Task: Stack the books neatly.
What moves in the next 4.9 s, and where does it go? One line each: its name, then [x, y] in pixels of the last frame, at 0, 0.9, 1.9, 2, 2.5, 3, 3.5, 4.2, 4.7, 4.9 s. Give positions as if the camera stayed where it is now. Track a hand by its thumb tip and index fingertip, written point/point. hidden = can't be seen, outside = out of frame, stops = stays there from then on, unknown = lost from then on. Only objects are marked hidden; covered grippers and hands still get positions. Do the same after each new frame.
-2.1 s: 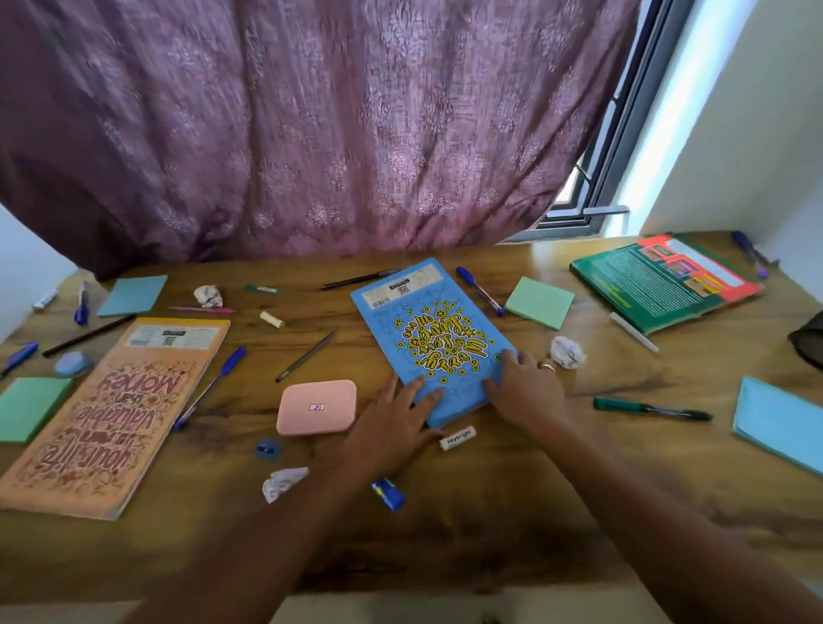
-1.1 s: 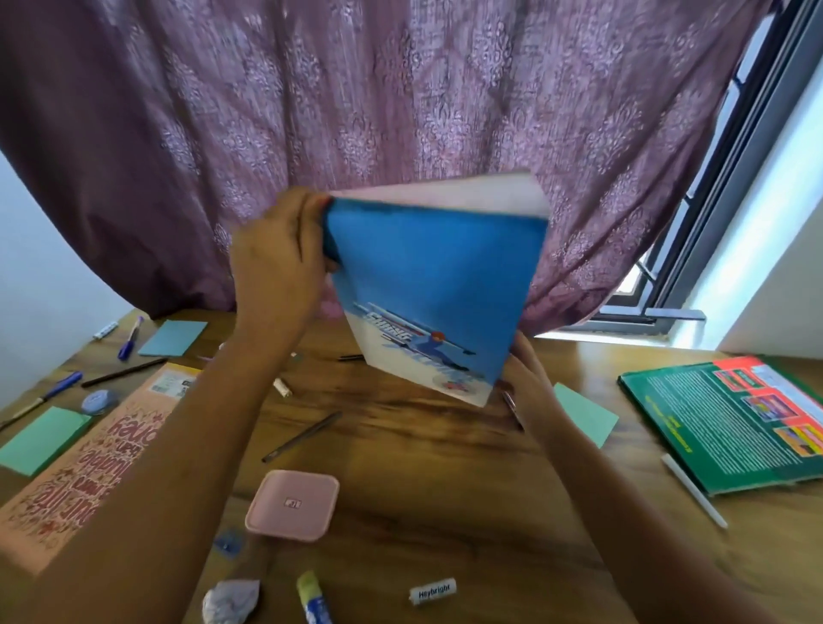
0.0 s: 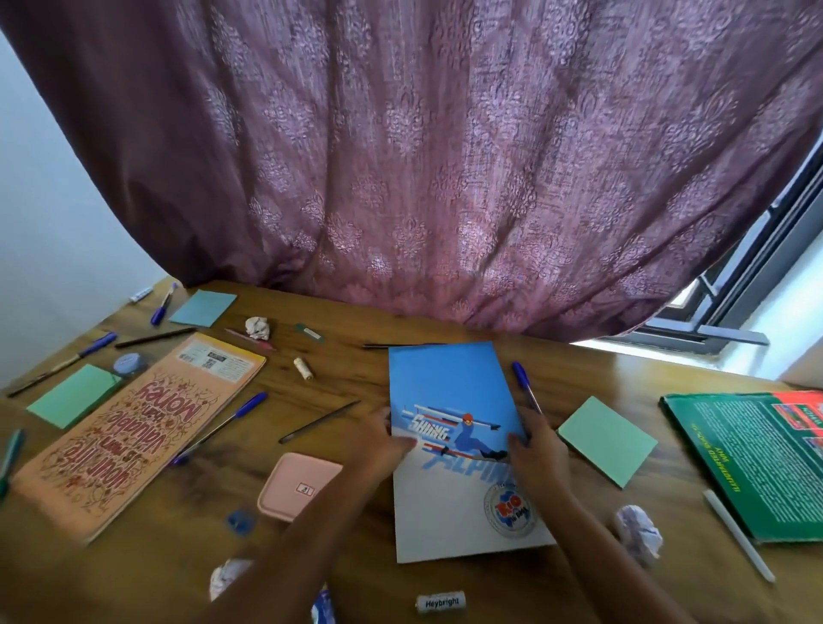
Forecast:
blue notebook with skiing cover: [463, 448] [479, 428] [479, 428] [479, 428] [479, 428] [479, 428] hidden hidden hidden hidden
orange notebook with car cover: [141, 427] [141, 427] [151, 433] [139, 430] [133, 258] [423, 407] [457, 450] [454, 454] [457, 456] [469, 418]
left hand: [417, 438]/[406, 415] [217, 433]/[219, 430] [151, 407]/[125, 357] [133, 384]/[123, 356] [78, 239]/[103, 224] [367, 413]/[382, 418] [394, 457]/[405, 440] [401, 454]/[408, 433] [421, 444]/[429, 412] [541, 428]/[554, 402]
right hand: [513, 433]/[516, 408] [268, 433]/[263, 417] [232, 363]/[255, 347] [228, 354]/[247, 340] [321, 245]/[256, 275] [487, 405]/[474, 406] [512, 444]/[511, 435] [510, 436]/[512, 425] [530, 422]/[532, 421] [691, 407]/[707, 404]

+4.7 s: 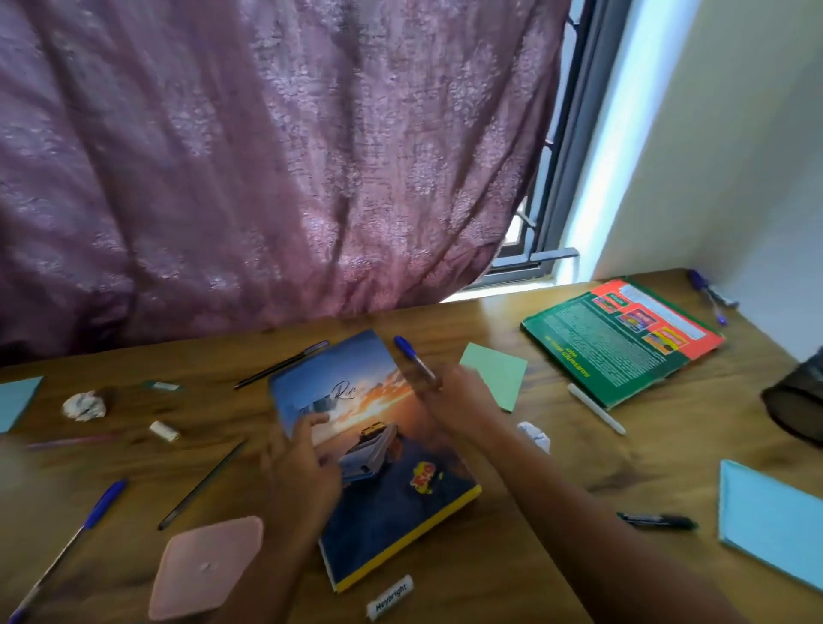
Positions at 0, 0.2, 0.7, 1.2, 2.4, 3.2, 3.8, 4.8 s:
orange notebook with car cover: [369, 448] [368, 407] [368, 407] [368, 407] [368, 407] [408, 524] [340, 238] [334, 255]
green and red Book of Why: [621, 340] [621, 340] [605, 348] [614, 335] [360, 422] [372, 437] [371, 363] [363, 389]
left hand: [330, 452]/[328, 417] [435, 390]/[438, 362] [591, 376]/[578, 362] [593, 377]/[580, 376] [322, 505]/[326, 472] [320, 440]/[327, 453] [321, 396]/[300, 372] [318, 421]/[303, 408]
right hand: [425, 387]/[427, 385] [543, 324]/[554, 317] [688, 327]/[704, 338] [689, 296]/[720, 306] [399, 462]/[420, 405] [403, 456]/[418, 424] [408, 383]/[417, 329] [407, 420]/[415, 393]

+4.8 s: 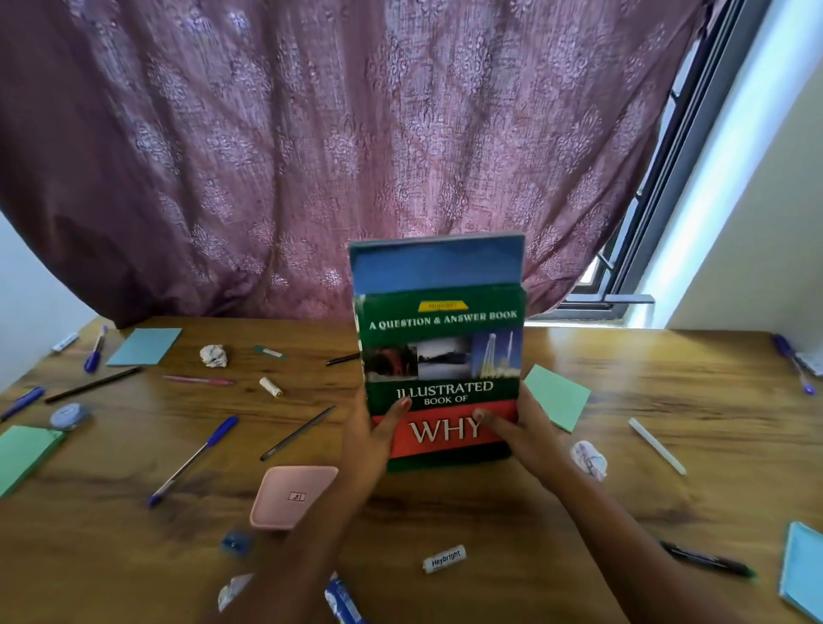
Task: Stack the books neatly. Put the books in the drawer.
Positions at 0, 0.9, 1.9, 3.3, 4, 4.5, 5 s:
orange notebook with car cover: [437, 264] [415, 356] [416, 366] stops
green and red Book of Why: [441, 380] [429, 438] [431, 456] stops
left hand: [405, 395]/[391, 385] [395, 427]/[381, 454] outside outside outside outside outside
right hand: [477, 411]/[487, 389] [467, 435]/[484, 427] outside outside outside outside outside

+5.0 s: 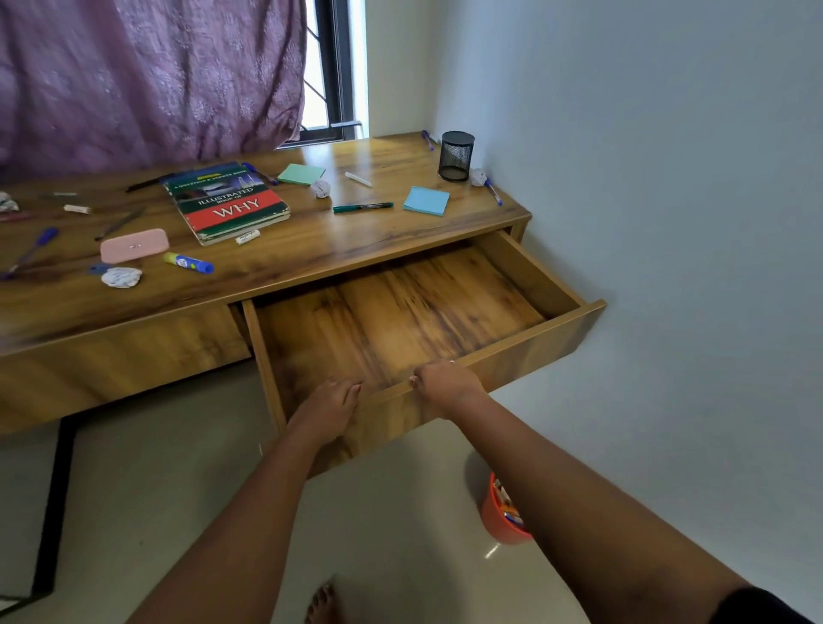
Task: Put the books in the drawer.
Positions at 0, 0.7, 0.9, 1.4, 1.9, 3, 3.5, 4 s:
orange notebook with car cover: [203, 171] [203, 171] [203, 171] [196, 164] [202, 165] [306, 77] [315, 123] [340, 116]
green and red Book of Why: [228, 203] [228, 203] [228, 203] [222, 198] [228, 201] [289, 156] [303, 187] [325, 203]
wooden desk drawer: [411, 337] [438, 332] stops
left hand: [357, 383]/[360, 378] [279, 344]/[276, 330] [216, 278]/[214, 268] [200, 206]/[187, 206] [207, 195]/[206, 204] [248, 129]/[232, 110] [258, 146]/[249, 139] [289, 174]/[275, 166]
right hand: [412, 373]/[421, 384] [338, 328]/[346, 331] [293, 263]/[299, 268] [262, 207]/[279, 212] [266, 210]/[283, 209] [316, 158]/[325, 150] [324, 188]/[336, 182] [350, 211]/[359, 196]

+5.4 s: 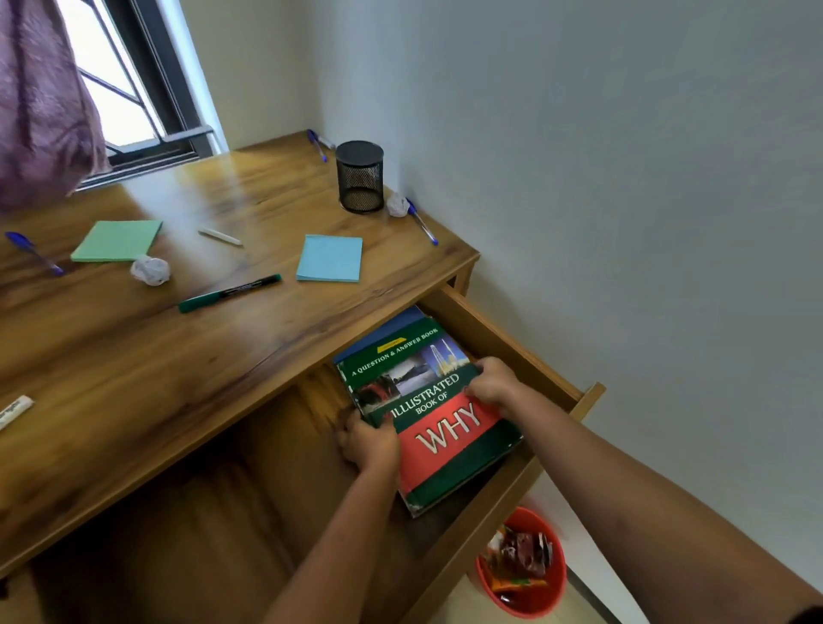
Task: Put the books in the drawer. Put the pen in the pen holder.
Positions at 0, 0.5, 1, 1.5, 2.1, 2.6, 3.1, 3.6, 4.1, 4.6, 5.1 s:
orange notebook with car cover: [392, 324] [392, 330] [397, 329] [406, 336] hidden hidden hidden hidden hidden hidden hidden
green and red Book of Why: [427, 405] [428, 404] [432, 393] [442, 388] [417, 344] [417, 344] hidden hidden hidden hidden hidden
wooden desk drawer: [309, 495] [309, 495] [309, 495] [309, 495] [355, 487] [311, 444] [310, 401] [294, 403] [294, 403] hidden hidden
black mesh pen holder: [360, 176] [360, 176] [360, 176] [360, 176] [360, 176] [360, 176] [360, 176] [360, 176] [352, 176] [303, 166] [277, 166]
left hand: [388, 416]/[374, 414] [417, 437]/[415, 428] [437, 443]/[422, 434] [440, 451]/[430, 431] [414, 452]/[377, 413] [341, 384]/[299, 358] [315, 367]/[298, 342] [302, 335]/[298, 323] [285, 211]/[295, 212] [302, 171]/[272, 175] [298, 169]/[241, 126]
right hand: [466, 389]/[470, 378] [483, 392]/[487, 373] [495, 429]/[483, 401] [446, 459]/[445, 462] [408, 421]/[400, 418] [345, 412]/[322, 344] [324, 354]/[309, 326] [313, 347]/[310, 321] [345, 150]/[348, 137] [309, 117]/[304, 130] [314, 157]/[306, 157]

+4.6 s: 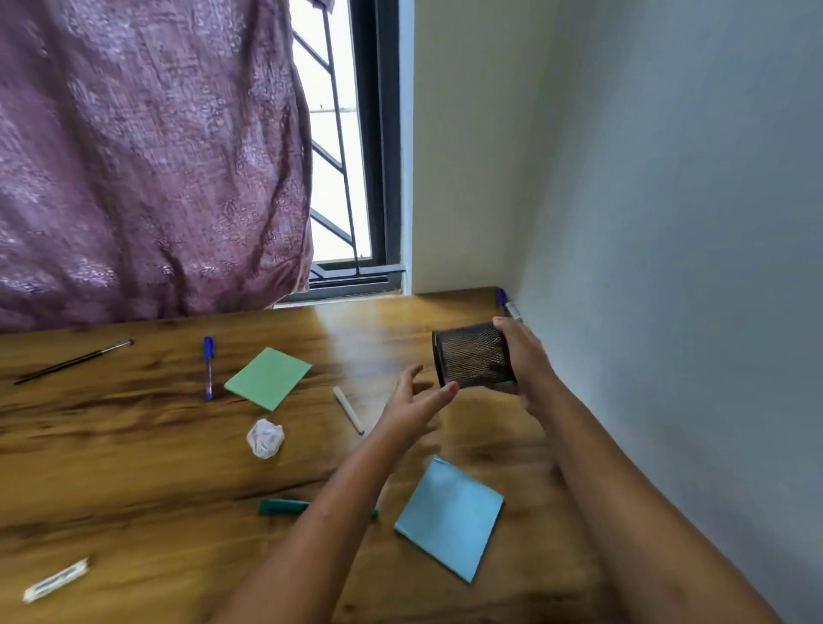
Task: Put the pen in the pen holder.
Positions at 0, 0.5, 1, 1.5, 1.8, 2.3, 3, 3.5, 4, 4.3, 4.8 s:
black mesh pen holder: [471, 356] [440, 351] [450, 351] stops
blue ballpoint pen: [502, 302] [502, 302] [497, 309] [484, 265] [476, 287] [480, 323] [460, 346] [447, 361] stops
white pen: [348, 409] [348, 409] [348, 409] [348, 418] [379, 347] [448, 350] [450, 361] stops
blue ballpoint pen: [608, 519] [608, 519] [608, 519] [608, 519] [608, 519] [608, 519] [608, 519] [603, 477] [565, 500] [466, 519] [457, 384]
green and black marker: [298, 508] [298, 508] [298, 508] [298, 508] [298, 508] [298, 508] [298, 508] [298, 508] [339, 510] [339, 506] [361, 376]
left hand: [458, 389]/[428, 367] [458, 372]/[418, 306] [432, 383]/[418, 320] [353, 389]/[331, 393] [368, 328]/[366, 327] [450, 321]/[448, 318] [488, 370]/[492, 361] [552, 473]/[555, 466] [360, 509]/[365, 483] [327, 498]/[328, 495] [347, 386]/[359, 370]
right hand: [494, 322]/[484, 329] [489, 342]/[481, 337] [509, 322]/[504, 324] [470, 289]/[471, 274] [460, 304]/[464, 299] [469, 321]/[472, 320] [538, 376]/[544, 364] [609, 490]/[610, 482] [550, 508]/[572, 478] [456, 509]/[464, 499] [471, 364]/[473, 360]

